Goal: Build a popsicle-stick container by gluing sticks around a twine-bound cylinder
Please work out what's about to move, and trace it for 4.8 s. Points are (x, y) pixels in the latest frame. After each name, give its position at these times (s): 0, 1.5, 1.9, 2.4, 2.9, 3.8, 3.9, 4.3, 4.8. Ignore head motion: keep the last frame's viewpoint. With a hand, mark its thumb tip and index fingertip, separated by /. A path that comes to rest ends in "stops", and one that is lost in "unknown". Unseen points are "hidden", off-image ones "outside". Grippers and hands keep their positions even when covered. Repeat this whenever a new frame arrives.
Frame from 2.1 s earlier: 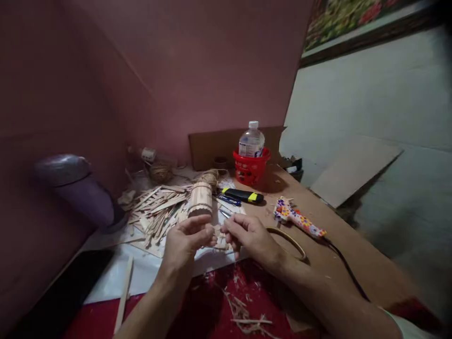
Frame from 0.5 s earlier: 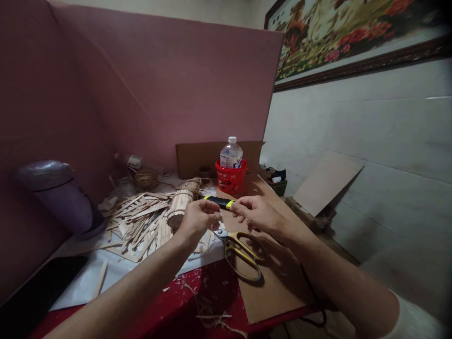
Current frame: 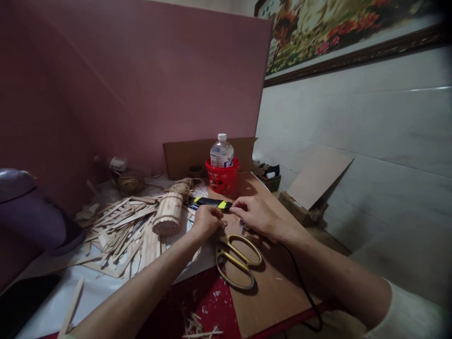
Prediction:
twine-bound popsicle-stick cylinder: (169, 214) hidden (156, 208) (176, 228) (187, 246) stops
floral hot glue gun: hidden (256, 220) (256, 218) (262, 230) (206, 262) (199, 264) (198, 265) (199, 267) (192, 272)
right hand: (231, 209)/(230, 214) (253, 225)/(253, 218) (254, 218)/(250, 218) (261, 230)/(263, 247) (213, 274)/(216, 286) (211, 276)/(197, 257) (209, 278)/(197, 257) (210, 280)/(199, 260) (207, 285)/(195, 257)

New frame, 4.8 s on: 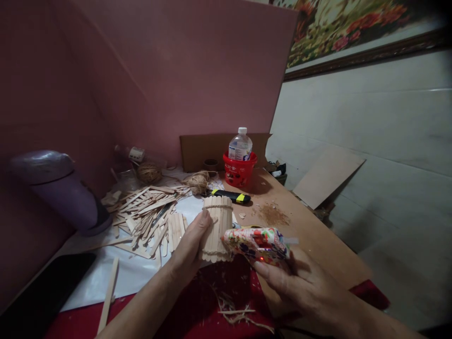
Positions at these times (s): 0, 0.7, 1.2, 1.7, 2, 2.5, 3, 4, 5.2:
twine-bound popsicle-stick cylinder: (216, 229) (216, 230) (216, 229) (215, 228) (215, 228) (215, 227) (194, 212) (202, 218) (202, 219)
floral hot glue gun: (258, 243) (257, 243) (260, 244) (261, 246) (263, 245) (280, 233) (286, 214) (277, 214) (277, 214)
left hand: (212, 210)/(223, 211) (212, 211)/(223, 214) (212, 213)/(222, 213) (212, 211)/(224, 213) (211, 211)/(224, 212) (208, 209)/(221, 212) (184, 199)/(198, 200) (195, 202)/(210, 207) (196, 202)/(210, 209)
right hand: (254, 261)/(234, 238) (254, 261)/(234, 238) (256, 261)/(235, 236) (257, 263)/(237, 235) (260, 263)/(239, 235) (273, 248)/(276, 270) (287, 215)/(282, 205) (246, 214)/(246, 218) (243, 215)/(243, 223)

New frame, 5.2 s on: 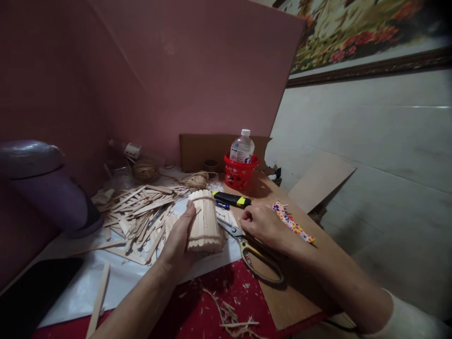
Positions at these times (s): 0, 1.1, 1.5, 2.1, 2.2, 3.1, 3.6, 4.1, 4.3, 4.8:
right hand: (245, 219)/(245, 227) (224, 238)/(226, 245) stops

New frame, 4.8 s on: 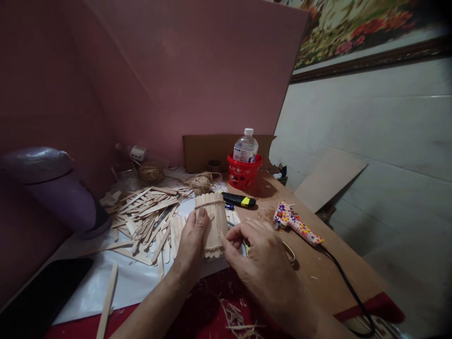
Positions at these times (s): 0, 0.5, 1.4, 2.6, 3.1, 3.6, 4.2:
small wooden stick piece: (223, 237) (223, 238) (220, 237) (217, 236) (217, 236) (217, 235) (213, 232)
right hand: (231, 239)/(230, 248) (230, 238)/(229, 247) (232, 246)/(218, 236) (237, 250)/(218, 231) (237, 247)/(218, 231) (236, 246)/(218, 228) (234, 242)/(217, 226)

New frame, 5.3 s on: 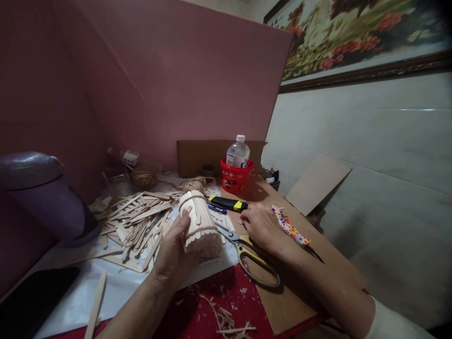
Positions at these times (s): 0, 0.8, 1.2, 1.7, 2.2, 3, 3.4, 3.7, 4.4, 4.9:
floral hot glue gun: (288, 226) (288, 226) (288, 226) (288, 226) (288, 226) (288, 226) (288, 226) (288, 226) (288, 226) (289, 216)
small wooden stick piece: (198, 221) (205, 229) (208, 231) (209, 232) (210, 233) (212, 235) (213, 236) (212, 236) (204, 230) (207, 232)
small wooden stick piece: hidden (220, 222) (214, 226) (214, 228) (215, 228) (216, 231) (217, 232) (219, 232) (230, 228) (237, 226)
left hand: (193, 213)/(198, 204) (202, 219)/(201, 206) (206, 222)/(203, 207) (207, 222)/(206, 208) (207, 223)/(206, 211) (211, 225)/(206, 207) (212, 225)/(207, 207) (211, 225)/(205, 208) (202, 221)/(196, 207) (203, 222)/(202, 207)
right hand: (244, 217)/(243, 223) (224, 222)/(222, 224) (216, 229)/(214, 228) (215, 230)/(216, 231) (215, 230)/(217, 233) (219, 234)/(220, 237) (219, 234)/(221, 237) (220, 232)/(221, 236) (254, 214)/(250, 217) (284, 215)/(281, 218)

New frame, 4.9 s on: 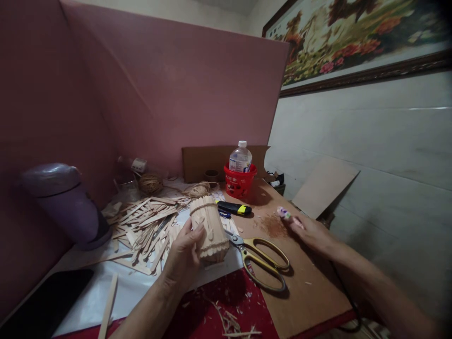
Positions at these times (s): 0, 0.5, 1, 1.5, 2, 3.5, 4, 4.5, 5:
floral hot glue gun: (291, 219) (275, 242) (256, 241) (255, 240) (256, 240) (259, 243) (261, 243) (266, 236) (283, 209)
small wooden stick piece: (211, 235) (216, 241) (218, 244) (218, 244) (219, 244) (219, 244) (219, 243) (219, 242) hidden
left hand: (208, 225)/(207, 211) (213, 229)/(210, 211) (215, 230)/(213, 210) (215, 229)/(213, 210) (216, 230)/(214, 211) (217, 230)/(215, 211) (217, 230)/(215, 211) (215, 230)/(211, 214) (212, 227)/(211, 213)
right hand: (288, 218)/(285, 222) (272, 263)/(273, 271) (251, 258)/(236, 239) (251, 258)/(234, 236) (250, 257)/(236, 235) (251, 263)/(233, 237) (252, 262)/(235, 237) (257, 253)/(242, 253) (277, 215)/(270, 203)

